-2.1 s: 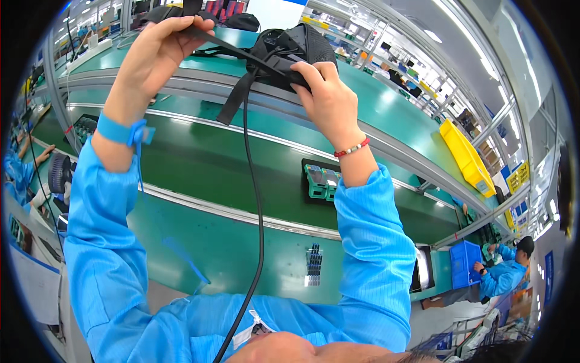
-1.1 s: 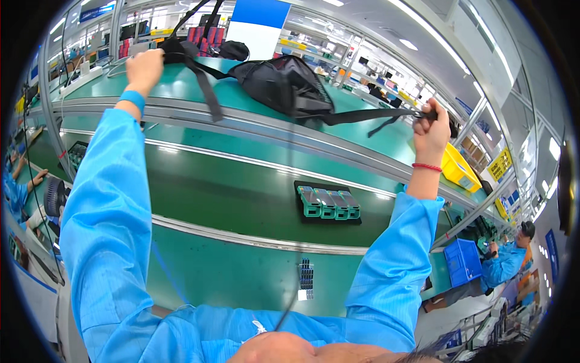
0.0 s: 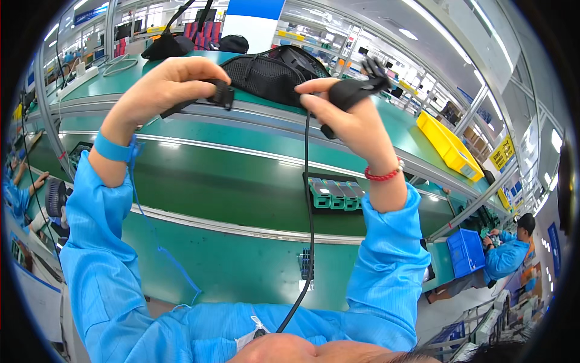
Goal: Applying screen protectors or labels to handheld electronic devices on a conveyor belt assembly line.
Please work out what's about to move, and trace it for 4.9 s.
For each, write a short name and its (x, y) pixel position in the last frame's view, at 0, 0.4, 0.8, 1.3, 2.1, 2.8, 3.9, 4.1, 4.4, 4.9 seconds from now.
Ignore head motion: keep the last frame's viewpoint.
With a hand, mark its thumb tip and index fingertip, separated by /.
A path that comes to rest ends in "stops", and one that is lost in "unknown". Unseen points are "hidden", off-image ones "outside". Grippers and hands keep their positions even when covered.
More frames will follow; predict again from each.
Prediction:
black mesh waist bag with straps: (275, 74) (289, 66) (274, 71) (291, 81) (284, 77) stops
left hand: (213, 87)/(226, 79) (245, 81)/(254, 74) (209, 93)/(212, 84) (236, 71)/(253, 47) (245, 115)/(254, 94) (243, 111)/(255, 90) (249, 108)/(258, 86) (247, 107)/(256, 85) (247, 106)/(251, 81) (239, 99)/(245, 91)
right hand: (310, 101)/(303, 96) (273, 92)/(274, 94) (305, 103)/(299, 90) (300, 132)/(293, 120) (258, 113)/(266, 110) (273, 102)/(284, 104) (269, 104)/(265, 105) (271, 107)/(274, 109) (269, 110)/(273, 111) (264, 113)/(271, 108)

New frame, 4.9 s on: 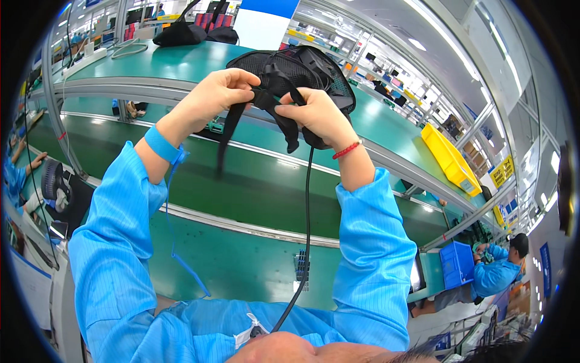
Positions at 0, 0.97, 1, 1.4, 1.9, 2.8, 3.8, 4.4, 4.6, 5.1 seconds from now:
black mesh waist bag with straps: (299, 76) (304, 74) (304, 73) (302, 71) (301, 71) (297, 71) (309, 70) (307, 71) (309, 70) (304, 76)
left hand: (253, 94)/(259, 86) (258, 81)/(257, 76) (257, 79)/(257, 75) (257, 94)/(267, 81) (258, 102)/(274, 78) (258, 93)/(260, 71) (259, 88)/(257, 75) (254, 88)/(262, 71) (253, 91)/(262, 74) (235, 47)/(246, 37)
right hand: (276, 111)/(283, 106) (264, 102)/(269, 81) (264, 102)/(269, 81) (266, 104)/(273, 90) (266, 103)/(274, 89) (292, 82)/(294, 71) (279, 87)/(286, 80) (274, 98)/(279, 75) (281, 94)/(284, 84) (279, 111)/(284, 112)

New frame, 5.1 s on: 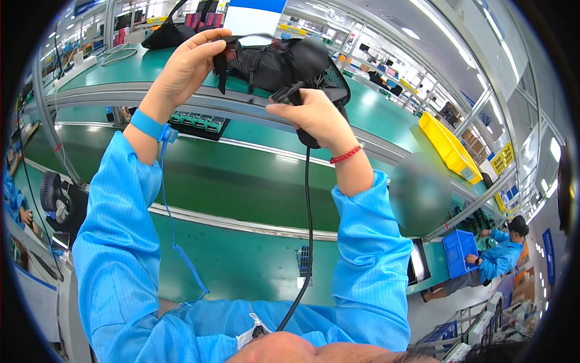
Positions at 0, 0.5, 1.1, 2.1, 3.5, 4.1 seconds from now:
black mesh waist bag with straps: (295, 70) (302, 73) (291, 69) (297, 66) (304, 76) (313, 82)
left hand: (221, 44)/(233, 34) (223, 37)/(237, 30) (236, 56)/(247, 44) (237, 87)/(241, 80) (254, 78)/(262, 57) (267, 83)/(267, 72)
right hand: (270, 108)/(277, 109) (243, 94)/(253, 90) (284, 81)/(293, 74) (244, 115)/(254, 91) (298, 126)/(286, 113) (386, 90)/(375, 85)

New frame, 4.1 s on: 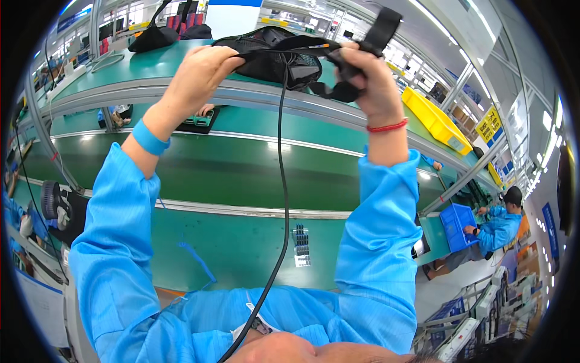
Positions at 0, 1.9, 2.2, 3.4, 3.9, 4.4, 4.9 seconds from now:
left hand: (237, 64)/(237, 56) outside outside outside outside outside outside
right hand: (335, 54)/(327, 53) outside outside outside outside outside outside

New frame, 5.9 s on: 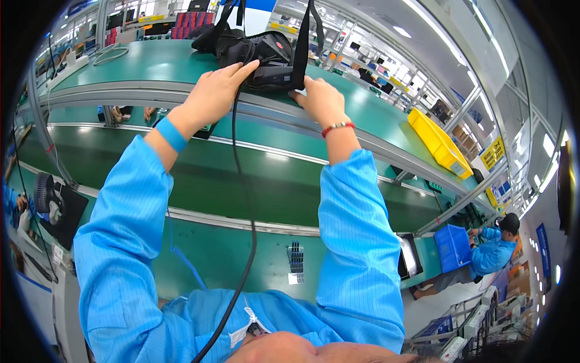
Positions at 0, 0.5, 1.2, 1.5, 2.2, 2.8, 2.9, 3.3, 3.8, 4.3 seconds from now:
sheet of black labels: (295, 262) (295, 262) (295, 262) (299, 265) (313, 267) (298, 258) (299, 260) (306, 267) (298, 263) (302, 269)
left hand: (231, 85)/(253, 63) (205, 236)/(206, 228) (260, 275)/(257, 251) (294, 259)/(287, 233) (311, 253)/(311, 256) (291, 242)/(293, 243) (294, 245)/(295, 244) (292, 252)/(292, 254) (290, 251)/(288, 253) (287, 248)/(288, 249)
right hand: (294, 97)/(303, 83) (346, 233)/(345, 229) (315, 244)/(314, 241) (323, 251)/(321, 248) (318, 252)/(316, 255) (309, 241)/(305, 243) (309, 243)/(305, 244) (309, 249)/(308, 250) (360, 293)/(350, 293) (305, 256)/(304, 257)

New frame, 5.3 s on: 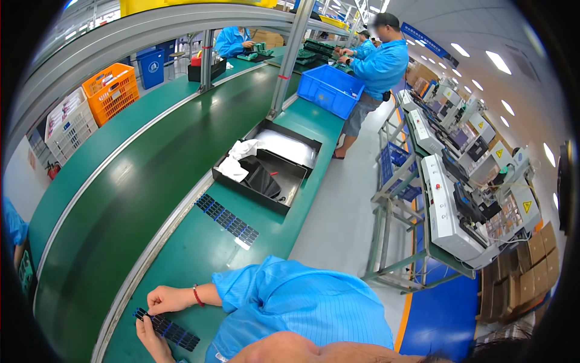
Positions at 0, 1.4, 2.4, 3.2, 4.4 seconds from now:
sheet of black labels: (169, 330) (174, 327) (132, 360) outside hidden
left hand: (143, 315)/(145, 314) (151, 310)/(158, 312) (108, 358)/(111, 355) outside unknown
right hand: (152, 313)/(157, 311) (156, 304)/(161, 305) (95, 312)/(99, 318) (79, 343)/(82, 344) unknown

